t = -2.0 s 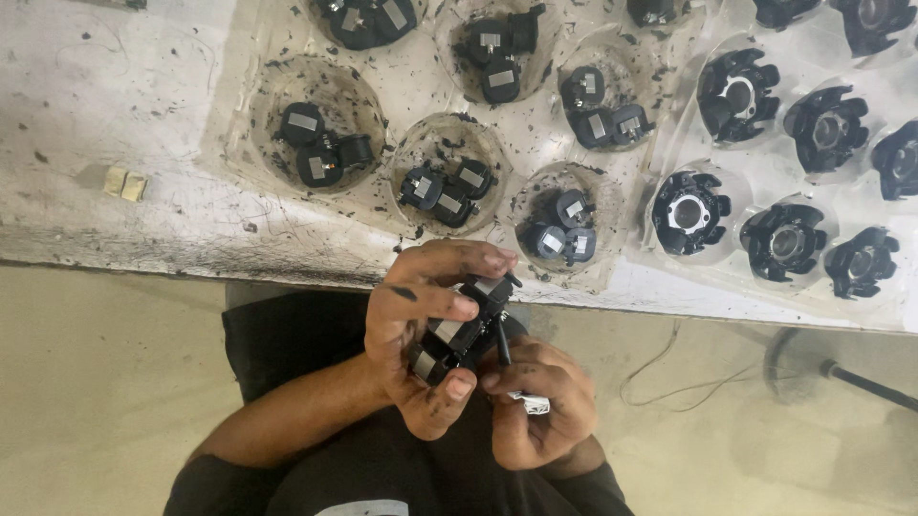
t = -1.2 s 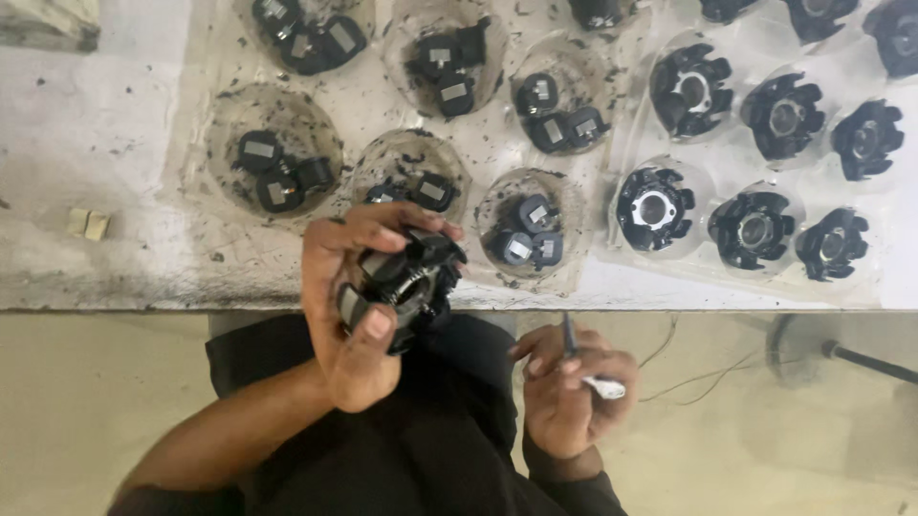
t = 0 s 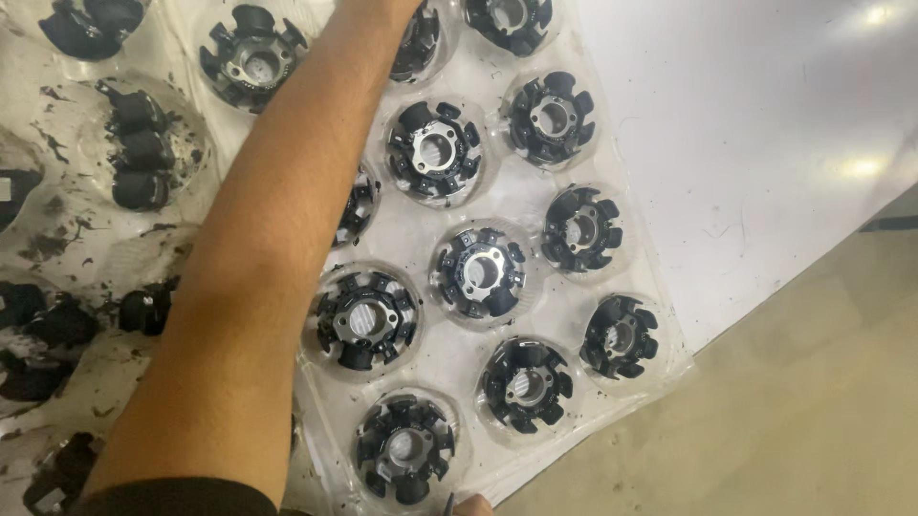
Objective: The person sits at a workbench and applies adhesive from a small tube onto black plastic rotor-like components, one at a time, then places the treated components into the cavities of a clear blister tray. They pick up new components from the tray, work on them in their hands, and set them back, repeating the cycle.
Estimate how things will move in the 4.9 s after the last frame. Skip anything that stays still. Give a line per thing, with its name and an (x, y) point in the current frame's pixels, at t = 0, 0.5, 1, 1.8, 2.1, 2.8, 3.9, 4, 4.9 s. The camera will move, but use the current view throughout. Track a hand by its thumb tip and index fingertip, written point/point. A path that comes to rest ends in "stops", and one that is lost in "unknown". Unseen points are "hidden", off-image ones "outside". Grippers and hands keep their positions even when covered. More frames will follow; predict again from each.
black rotor with metal hub: (526, 384) (526, 384) (526, 384) (526, 384) (526, 384) (526, 384) (526, 384) (526, 384) outside
small adhesive tube with black nozzle: (449, 506) (439, 510) outside outside (391, 511) outside outside outside outside
right hand: (425, 511)/(424, 503) outside (434, 508)/(431, 511) outside (384, 508)/(377, 498) outside/(443, 513) outside outside outside

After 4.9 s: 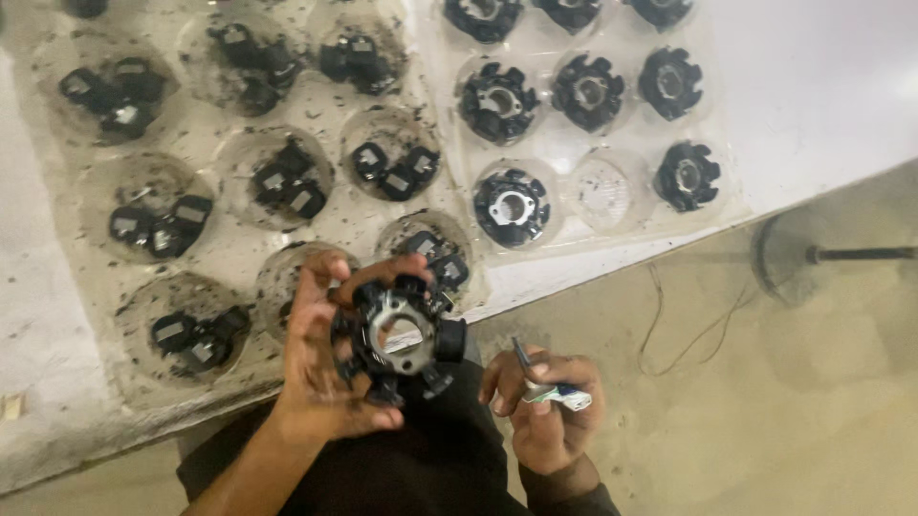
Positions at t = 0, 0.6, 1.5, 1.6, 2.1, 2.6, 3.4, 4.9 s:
black rotor with metal hub: (399, 338) (329, 344) (353, 350) (354, 352) (319, 335) (286, 412) (310, 399) hidden
small adhesive tube with black nozzle: (549, 391) (428, 412) (435, 419) (436, 421) (460, 419) (455, 444) (459, 442) (655, 318)
left hand: (397, 411)/(375, 274) (269, 319)/(336, 282) (294, 318)/(361, 287) (295, 318)/(361, 288) (257, 316)/(315, 276) (299, 446)/(311, 366) (320, 431)/(324, 353) (643, 176)/(639, 169)
right hand: (543, 395)/(538, 373) (408, 409)/(401, 409) (412, 418)/(414, 424) (412, 421)/(413, 426) (446, 420)/(431, 408) (432, 450)/(430, 449) (434, 439)/(435, 447) (673, 335)/(670, 317)

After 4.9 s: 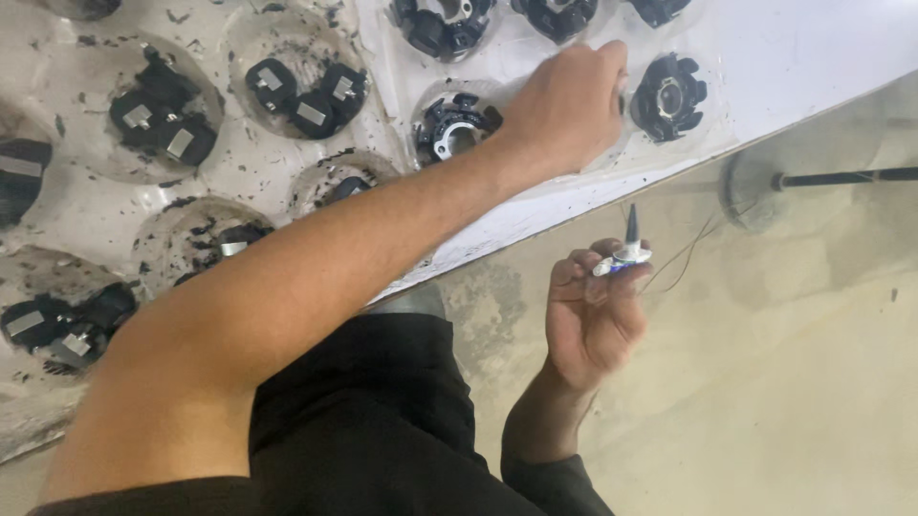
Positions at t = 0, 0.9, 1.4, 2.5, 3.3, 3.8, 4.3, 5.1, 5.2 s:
black rotor with metal hub: (668, 97) (668, 97) (668, 97) (324, 378) (139, 444) (177, 427) (192, 417) (203, 358) (201, 357)
small adhesive tube with black nozzle: (625, 258) (592, 262) (656, 262) (539, 375) (376, 414) (385, 430) (389, 441) (403, 421) (403, 409)
left hand: (619, 89)/(615, 80) (571, 291)/(565, 252) (598, 157)/(606, 144) (327, 466)/(238, 272) (147, 477)/(169, 391) (183, 467)/(188, 393) (192, 457)/(185, 383) (108, 333)/(181, 281) (103, 330)/(177, 276)
right hand: (644, 276)/(642, 257) (595, 265)/(590, 238) (652, 278)/(668, 255) (535, 383)/(524, 379) (352, 425)/(350, 417) (366, 424)/(356, 432) (364, 437)/(360, 435) (389, 421)/(386, 400) (400, 412)/(383, 390)

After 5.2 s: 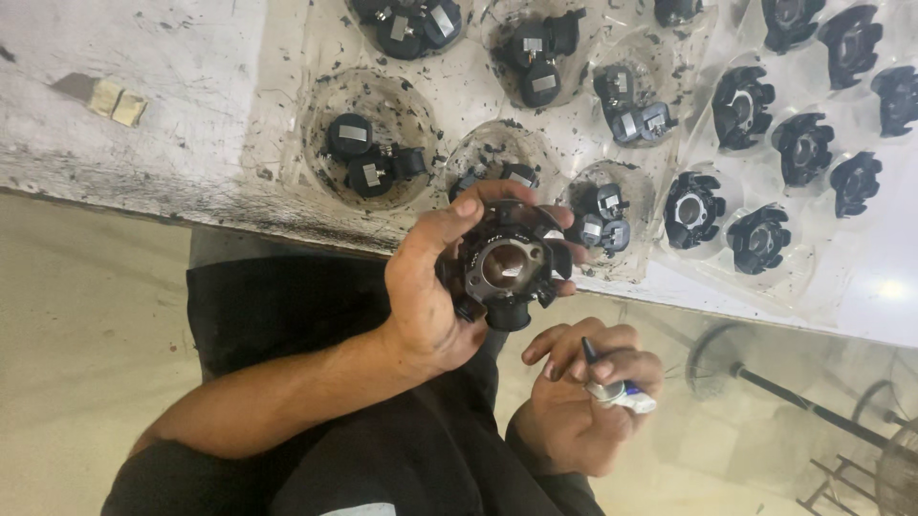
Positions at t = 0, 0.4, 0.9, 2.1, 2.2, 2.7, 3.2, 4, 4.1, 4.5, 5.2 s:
black rotor with metal hub: (505, 265) (493, 260) (497, 276) (490, 285) (491, 285) (492, 282) (495, 287) (524, 275) (545, 282) (691, 281) (766, 277)
small adhesive tube with black nozzle: (612, 391) (601, 387) (542, 381) (568, 387) (564, 390) (556, 390) (559, 388) (641, 383) (644, 379) (716, 404) (697, 411)
left hand: (465, 203)/(528, 198) (448, 195)/(516, 192) (451, 214)/(516, 221) (445, 222)/(515, 228) (446, 222)/(515, 229) (446, 224)/(516, 231) (451, 229)/(518, 237) (479, 217)/(541, 217) (509, 221)/(566, 224) (721, 235)/(724, 242) (805, 302)/(819, 294)
right hand: (606, 392)/(597, 368) (591, 399)/(617, 365) (532, 379)/(558, 374) (547, 376)/(539, 381) (547, 379)/(536, 382) (540, 373)/(528, 379) (540, 374)/(529, 383) (631, 379)/(633, 364) (636, 378)/(635, 367) (723, 415)/(728, 378) (691, 417)/(703, 408)

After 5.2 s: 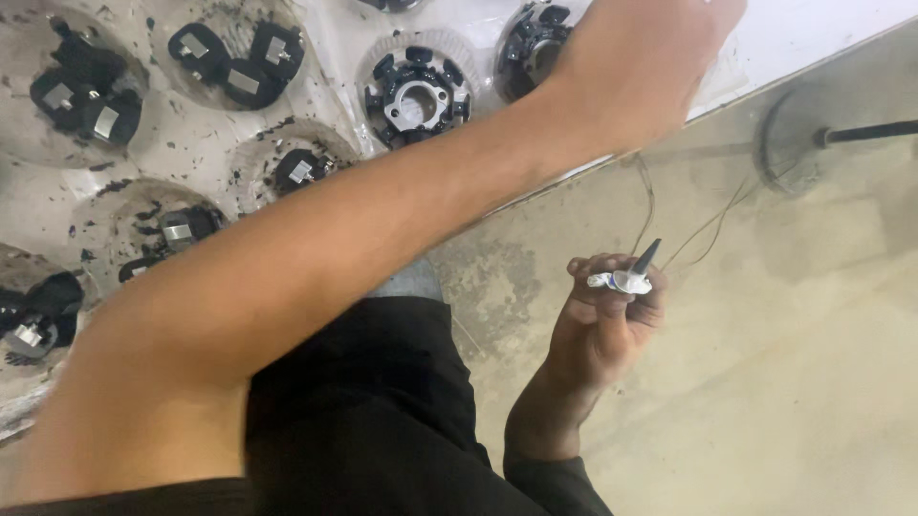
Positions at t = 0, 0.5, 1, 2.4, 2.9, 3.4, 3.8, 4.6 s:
black rotor with metal hub: (560, 83) (639, 24) stops
small adhesive tube with black nozzle: (625, 281) (320, 361) (111, 464) hidden hidden hidden hidden hidden
left hand: (687, 61)/(695, 38) (283, 390)/(258, 348) (111, 472)/(94, 451) (135, 283)/(129, 290) (108, 341)/(117, 346) (53, 369)/(56, 362) (47, 334)/(48, 340) (24, 348)/(22, 338)
right hand: (619, 292)/(632, 271) (340, 345)/(359, 334) (163, 473)/(137, 425) (181, 408)/(150, 403) (92, 340)/(41, 352) (149, 373)/(131, 365) (82, 304)/(86, 283) (95, 242)/(99, 214)

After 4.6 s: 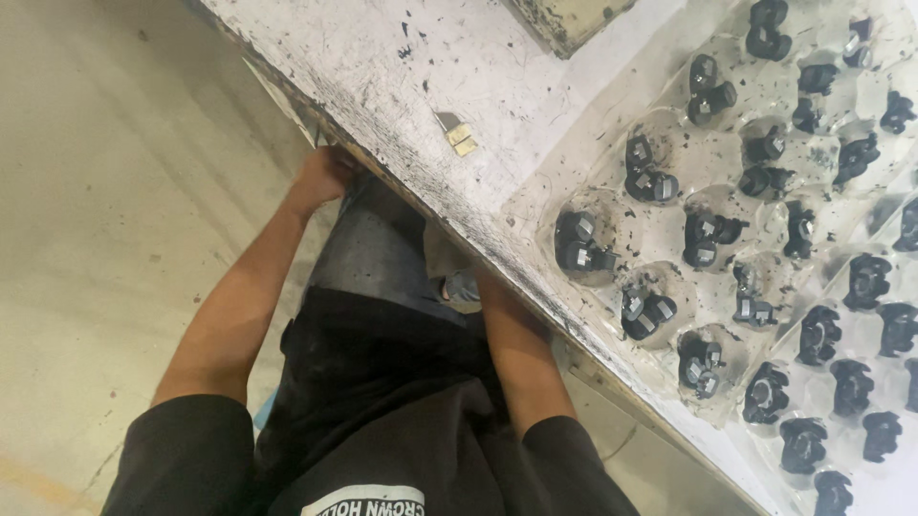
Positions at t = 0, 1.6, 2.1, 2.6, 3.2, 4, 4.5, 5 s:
small blade with taped handle: (458, 136) (458, 136) (458, 136) (458, 136) (478, 176) (451, 168) (436, 160) (434, 159)
right hand: (466, 178)/(480, 170) (462, 235)/(481, 211) (463, 240)/(478, 216) (431, 298)/(438, 278) (468, 175)/(482, 164) (450, 175)/(455, 162) (450, 177)/(447, 160) (448, 175)/(444, 162)

